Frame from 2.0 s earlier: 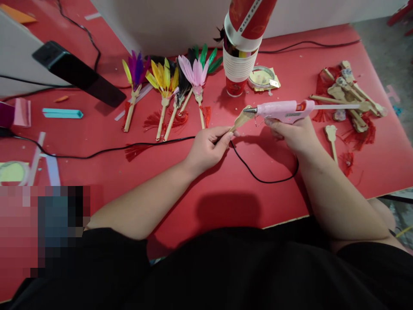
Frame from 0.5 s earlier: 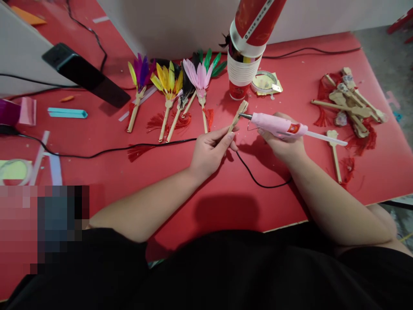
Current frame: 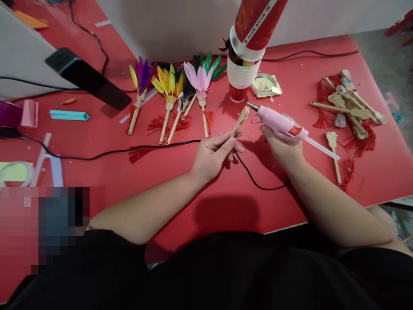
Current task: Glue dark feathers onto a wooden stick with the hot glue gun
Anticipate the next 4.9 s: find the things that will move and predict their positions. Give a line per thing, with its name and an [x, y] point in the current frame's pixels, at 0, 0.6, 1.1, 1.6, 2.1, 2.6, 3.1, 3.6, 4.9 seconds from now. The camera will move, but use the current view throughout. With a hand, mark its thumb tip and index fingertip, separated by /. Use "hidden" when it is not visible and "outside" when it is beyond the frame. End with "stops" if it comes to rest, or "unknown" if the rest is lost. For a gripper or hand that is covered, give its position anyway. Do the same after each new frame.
right hand: [254, 125]/[270, 132] [251, 132]/[276, 138] [255, 128]/[277, 138] [254, 134]/[279, 142] [255, 133]/[274, 140] [258, 132]/[276, 137] [265, 129]/[277, 137] stops

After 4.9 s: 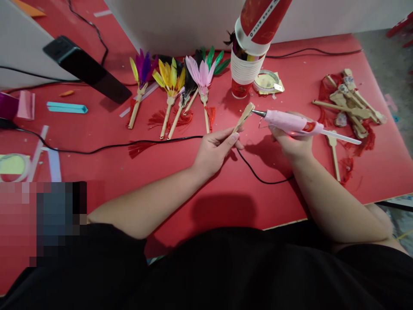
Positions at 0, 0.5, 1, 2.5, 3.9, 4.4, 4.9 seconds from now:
pink hot glue gun: [292, 122] [289, 126] hidden [287, 107] [294, 105] [297, 106] [300, 108]
wooden paddle stick with red tassel: [236, 128] [238, 130] [237, 130] [235, 128] [243, 154] stops
left hand: [245, 132]/[246, 132] [246, 133]/[248, 136] [245, 132]/[249, 136] [239, 123]/[238, 132] unknown

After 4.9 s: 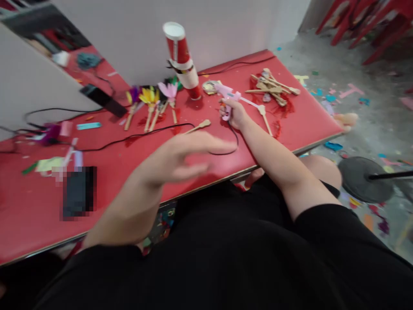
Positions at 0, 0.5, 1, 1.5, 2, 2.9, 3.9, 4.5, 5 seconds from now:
pink hot glue gun: [228, 94] [226, 97] [230, 96] [207, 90] [203, 87] [213, 91] [205, 100] [203, 103] [200, 103]
wooden paddle stick with red tassel: [196, 127] [190, 123] [176, 117] [174, 109] [182, 107] [162, 124] [149, 124] [154, 122] [153, 122]
left hand: [198, 160]/[200, 142] [188, 127]/[192, 129] [184, 116]/[183, 117] [177, 110]/[182, 113] [185, 112]/[190, 106] [167, 120]/[168, 128] [153, 125]/[154, 121] [157, 123]/[159, 120] [158, 120]/[160, 118]
right hand: [215, 96]/[218, 102] [215, 98]/[220, 102] [221, 93]/[226, 100] [204, 97]/[211, 98] [198, 88]/[206, 95] [205, 90]/[210, 99] [195, 103]/[198, 104] [193, 102]/[193, 105] [189, 99]/[195, 108]

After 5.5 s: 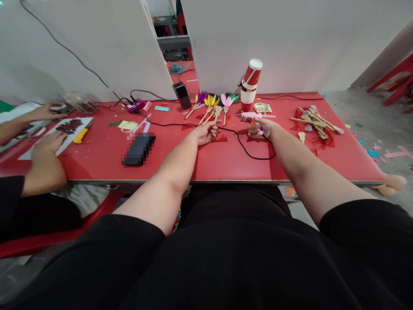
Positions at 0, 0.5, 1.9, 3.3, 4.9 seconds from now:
wooden paddle stick with red tassel: [216, 121] [220, 122] [224, 121] [231, 120] [231, 120]
left hand: [218, 123]/[220, 122] [222, 122]/[224, 124] [228, 115]/[224, 129] [230, 117]/[232, 130] [230, 116]/[234, 129]
right hand: [245, 117]/[245, 120] [248, 118]/[256, 121] [242, 118]/[248, 130] stops

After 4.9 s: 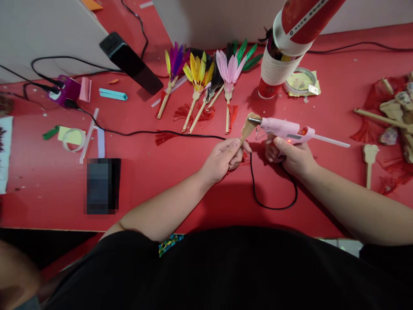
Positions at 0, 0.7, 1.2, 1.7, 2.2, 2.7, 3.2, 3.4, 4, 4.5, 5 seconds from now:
pink hot glue gun: [287, 129] [289, 129] [289, 128] [294, 132] [290, 133] [297, 127] [292, 132] [291, 133] [292, 132] [303, 125] [298, 119]
wooden paddle stick with red tassel: [243, 139] [243, 138] [243, 138] [242, 133] [241, 133] [242, 134] [245, 139] [246, 141] [245, 141] [243, 140] [234, 134]
left hand: [241, 137]/[248, 153] [242, 138]/[248, 154] [243, 137]/[249, 153] [242, 136]/[249, 146] [242, 138]/[251, 141] [242, 138]/[251, 144] [246, 140]/[255, 152] [247, 140]/[254, 154] [246, 141]/[253, 156] [246, 141]/[253, 151] [237, 132]/[242, 146]
right hand: [272, 138]/[275, 151] [274, 137]/[271, 145] [276, 135]/[272, 144] [279, 140]/[275, 148] [274, 141]/[272, 151] [284, 136]/[275, 144] [276, 142]/[275, 155] [275, 141]/[276, 156] [277, 138]/[277, 156] [289, 130]/[280, 141] [290, 123]/[279, 134]

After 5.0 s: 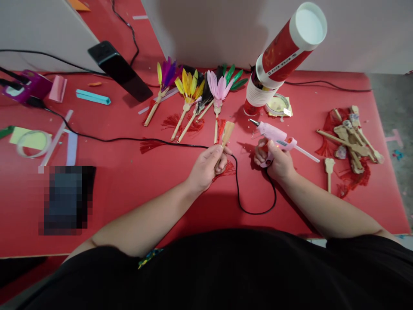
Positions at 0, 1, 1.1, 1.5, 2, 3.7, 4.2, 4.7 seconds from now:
pink hot glue gun: [276, 136] [302, 123] [304, 123] [303, 124] [302, 137] [265, 141] stops
wooden paddle stick with red tassel: [222, 146] [226, 147] [226, 146] [227, 147] [227, 149] [209, 132] [230, 58] [222, 103]
left hand: [225, 145]/[229, 157] [229, 146]/[229, 157] [229, 146]/[229, 157] [230, 147]/[230, 158] [230, 146]/[233, 158] [229, 136]/[222, 139] [257, 66]/[241, 65] unknown
right hand: [269, 140]/[261, 148] [286, 126]/[293, 131] [285, 125]/[292, 130] [285, 124]/[293, 131] [291, 146]/[282, 148] [250, 150]/[257, 151] [253, 146]/[256, 151] [252, 147]/[256, 151]

